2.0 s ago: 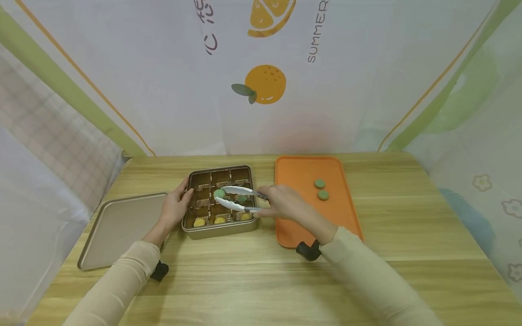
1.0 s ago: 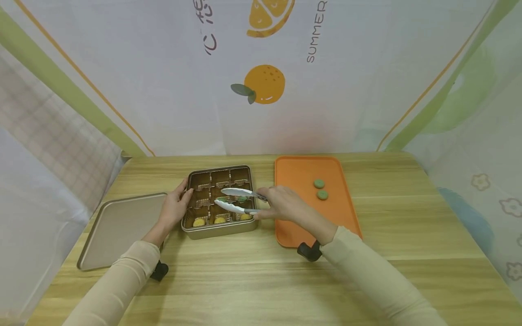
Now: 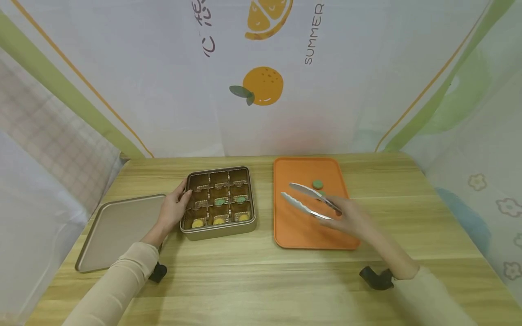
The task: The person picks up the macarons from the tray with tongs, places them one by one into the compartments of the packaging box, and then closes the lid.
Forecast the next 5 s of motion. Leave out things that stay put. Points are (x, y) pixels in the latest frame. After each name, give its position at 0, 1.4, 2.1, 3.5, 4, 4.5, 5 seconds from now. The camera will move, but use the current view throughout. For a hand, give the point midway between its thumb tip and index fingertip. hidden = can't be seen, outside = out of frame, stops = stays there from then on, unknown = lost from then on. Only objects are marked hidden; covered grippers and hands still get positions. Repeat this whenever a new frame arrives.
white-tipped metal tongs: (318, 216) (346, 220) (310, 210) (230, 210) (230, 212) (239, 214) (275, 210)
green macaron: (321, 197) (320, 195) (278, 184) (199, 197) (200, 204) stops
right hand: (319, 217) (350, 220) (312, 211) (230, 204) (229, 207) (239, 209) (275, 211)

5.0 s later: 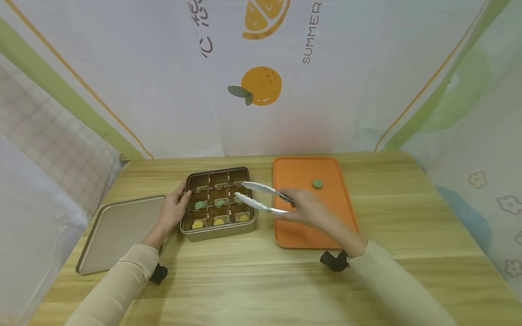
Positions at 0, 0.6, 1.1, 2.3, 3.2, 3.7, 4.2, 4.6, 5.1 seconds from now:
white-tipped metal tongs: (274, 210) (325, 208) (342, 208) (342, 206) (334, 202) (292, 195) (268, 194) (264, 193) (264, 193)
green macaron: (317, 184) (317, 184) (317, 184) (317, 183) (309, 178) (263, 172) (240, 175) stops
right hand: (274, 211) (326, 210) (345, 210) (347, 207) (337, 202) (296, 198) (271, 195) (265, 191) (264, 189)

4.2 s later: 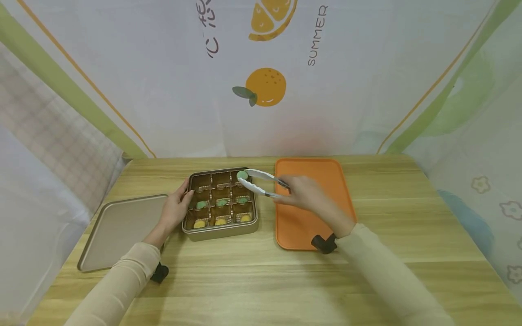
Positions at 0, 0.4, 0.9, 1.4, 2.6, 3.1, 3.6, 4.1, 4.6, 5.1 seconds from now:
white-tipped metal tongs: (271, 195) (267, 193) (267, 194) (268, 195) (389, 203) (396, 205) (395, 209) (399, 215) (394, 217) (394, 217)
left hand: (185, 184) (185, 184) (185, 184) (185, 184) (185, 184) (185, 184) (185, 184) (185, 184) (186, 184) (172, 188)
right hand: (274, 196) (267, 192) (266, 190) (268, 192) (390, 199) (403, 205) (406, 212) (409, 218) (361, 203) (237, 245)

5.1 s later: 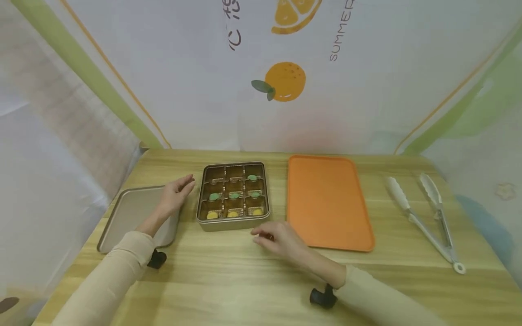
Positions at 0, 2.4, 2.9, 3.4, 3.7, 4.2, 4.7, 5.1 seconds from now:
square metal box lid: (139, 216) (137, 224) (132, 214) (176, 191) (200, 178) (220, 166) (228, 172) (229, 175)
right hand: (249, 238) (170, 221) (170, 213) (214, 188) (236, 177) (260, 166) (267, 166) (266, 168)

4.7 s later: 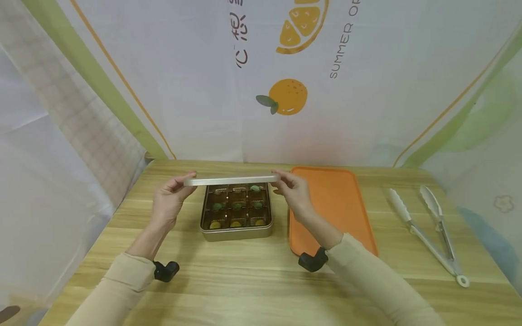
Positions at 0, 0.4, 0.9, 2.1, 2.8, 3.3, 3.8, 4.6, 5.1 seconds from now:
square metal box lid: (232, 180) (233, 184) (234, 188) (236, 196) stops
left hand: (192, 181) (192, 182) (194, 186) (201, 197) (200, 199) (201, 198) (201, 198) (202, 191) (203, 189)
right hand: (270, 175) (269, 177) (266, 185) (261, 191) stops

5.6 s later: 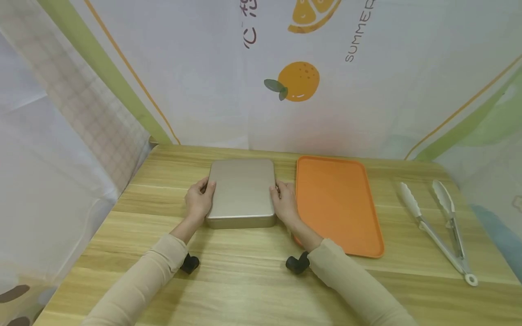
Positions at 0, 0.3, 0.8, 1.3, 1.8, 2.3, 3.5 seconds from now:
left hand: (207, 179) (207, 179) (206, 180) (206, 167) stops
right hand: (270, 184) (269, 184) (269, 182) (269, 167) stops

